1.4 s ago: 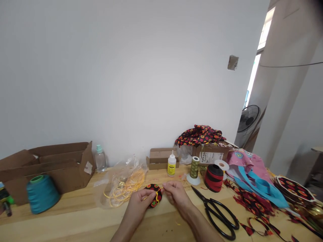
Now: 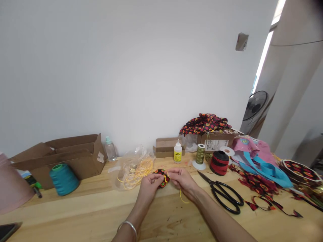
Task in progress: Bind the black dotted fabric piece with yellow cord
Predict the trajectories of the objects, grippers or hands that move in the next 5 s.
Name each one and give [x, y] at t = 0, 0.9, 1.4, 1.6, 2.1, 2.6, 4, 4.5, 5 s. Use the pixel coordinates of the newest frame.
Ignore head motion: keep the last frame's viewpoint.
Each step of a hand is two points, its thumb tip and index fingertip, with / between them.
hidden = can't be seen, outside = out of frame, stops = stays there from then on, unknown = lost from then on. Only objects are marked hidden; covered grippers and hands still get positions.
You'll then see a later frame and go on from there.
yellow cord: [166, 176] [164, 178] [163, 176] [163, 177] [163, 176] [164, 178] [166, 177] [167, 180] [171, 188]
left hand: [165, 177]/[165, 178] [165, 176]/[165, 180] [164, 177]/[163, 177] [164, 178]/[163, 177] [163, 176]/[160, 170] [165, 178]/[164, 172] stops
right hand: [168, 174]/[165, 174] [166, 179]/[163, 177] [165, 179]/[164, 179] [165, 180]/[164, 179] [165, 179]/[163, 178] [165, 177]/[163, 178] [165, 182]/[166, 184] [188, 168]/[188, 176] [162, 177]/[164, 179]

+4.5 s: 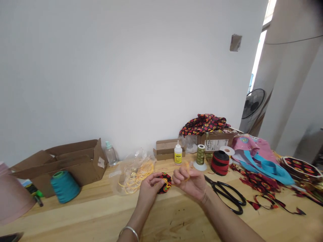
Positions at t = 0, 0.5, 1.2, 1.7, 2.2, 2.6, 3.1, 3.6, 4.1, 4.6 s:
yellow cord: [169, 182] [173, 191] [166, 181] [168, 178] stops
left hand: [165, 180]/[163, 174] [165, 180]/[163, 174] [168, 181]/[167, 182] [168, 181]/[167, 181] [168, 181]/[168, 180] [167, 180]/[167, 180] [164, 178]/[166, 179] [165, 178]/[166, 179] stops
right hand: [188, 170]/[189, 178] [164, 180]/[165, 181] [168, 179]/[166, 181] [172, 172]/[169, 174] [173, 169]/[172, 172] [166, 176]/[165, 177] [167, 176]/[167, 179] [169, 172]/[172, 180] stops

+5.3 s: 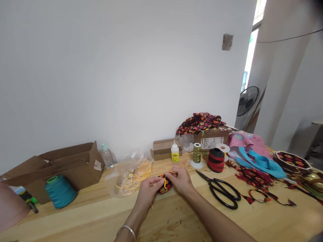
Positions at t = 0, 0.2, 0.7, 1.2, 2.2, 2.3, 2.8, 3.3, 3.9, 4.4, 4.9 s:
yellow cord: [165, 180] [165, 180] [165, 181] [164, 181] [166, 180] [166, 180] [165, 179] [164, 180] [163, 179] [159, 179] [160, 175]
left hand: [164, 181]/[165, 180] [164, 180]/[165, 180] [166, 182]/[168, 184] [165, 181]/[167, 181] [165, 180]/[167, 180] [165, 180]/[167, 180] [164, 180]/[166, 179] [164, 180]/[166, 180] [163, 179]/[165, 179] [156, 177]/[156, 180] [156, 176]/[157, 176]
right hand: [166, 173]/[166, 177] [166, 173]/[166, 178] [166, 174]/[166, 179] [165, 177]/[165, 181] [168, 172]/[169, 178] [168, 172]/[170, 178] [168, 171]/[169, 178] [166, 174]/[166, 180] [165, 175]/[166, 180] [160, 186]/[158, 183] [163, 177]/[162, 180]

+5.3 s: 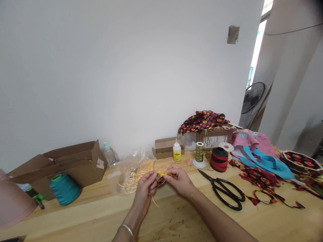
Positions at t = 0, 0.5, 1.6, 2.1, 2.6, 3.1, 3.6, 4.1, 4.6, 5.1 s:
black dotted fabric piece: [160, 182] [161, 182] [160, 186] [160, 187] [162, 188] [162, 188] [160, 190] [164, 192] [165, 192] [162, 191]
yellow cord: [161, 173] [162, 175] [163, 178] [162, 178] [164, 177] [164, 177] [164, 178] [168, 179] [169, 179] [166, 178]
left hand: [157, 174]/[157, 175] [162, 176]/[162, 174] [162, 178]/[164, 175] [162, 176]/[164, 176] [163, 179]/[165, 178] [162, 179]/[165, 176] [163, 179]/[166, 179] [169, 183]/[172, 188] [169, 182]/[172, 186] [165, 179]/[166, 176]
right hand: [165, 176]/[162, 177] [165, 177]/[163, 179] [164, 182]/[161, 181] [163, 181]/[162, 179] [166, 178]/[169, 184] [166, 176]/[168, 181] [167, 173]/[166, 178] [170, 170]/[171, 177] [171, 169]/[172, 176] [172, 169]/[171, 172]

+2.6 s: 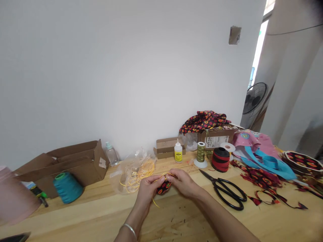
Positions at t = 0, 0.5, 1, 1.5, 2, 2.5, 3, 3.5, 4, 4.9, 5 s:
left hand: [165, 179]/[167, 177] [164, 178]/[166, 176] [165, 178]/[167, 178] [170, 182]/[173, 187] [171, 181]/[173, 186] [166, 178]/[168, 176] [165, 176]/[167, 177] [165, 178]/[167, 180] [166, 178]/[166, 178] [165, 179]/[164, 179] [164, 179]/[163, 179]
right hand: [167, 177]/[170, 183] [168, 176]/[169, 180] [169, 172]/[168, 177] [172, 169]/[172, 177] [173, 168]/[174, 175] [174, 169]/[172, 171] [173, 172]/[170, 172] [167, 181]/[163, 178] [168, 178]/[166, 178] stops

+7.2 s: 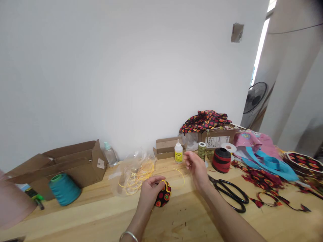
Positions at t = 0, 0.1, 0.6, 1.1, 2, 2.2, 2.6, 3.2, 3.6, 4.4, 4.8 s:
yellow cord: [169, 177] [167, 186] [166, 181] [168, 178] [168, 177] [168, 176] [167, 178] [169, 176] [168, 177] [170, 179] [170, 176]
right hand: [190, 153]/[185, 155] [172, 168]/[173, 164] [168, 182]/[164, 181] [169, 175]/[170, 176] [171, 170]/[170, 173] [170, 170]/[170, 173] [169, 171]/[170, 174] [173, 168]/[173, 171] [173, 168]/[173, 172] [172, 170]/[171, 171] [180, 162]/[178, 164]

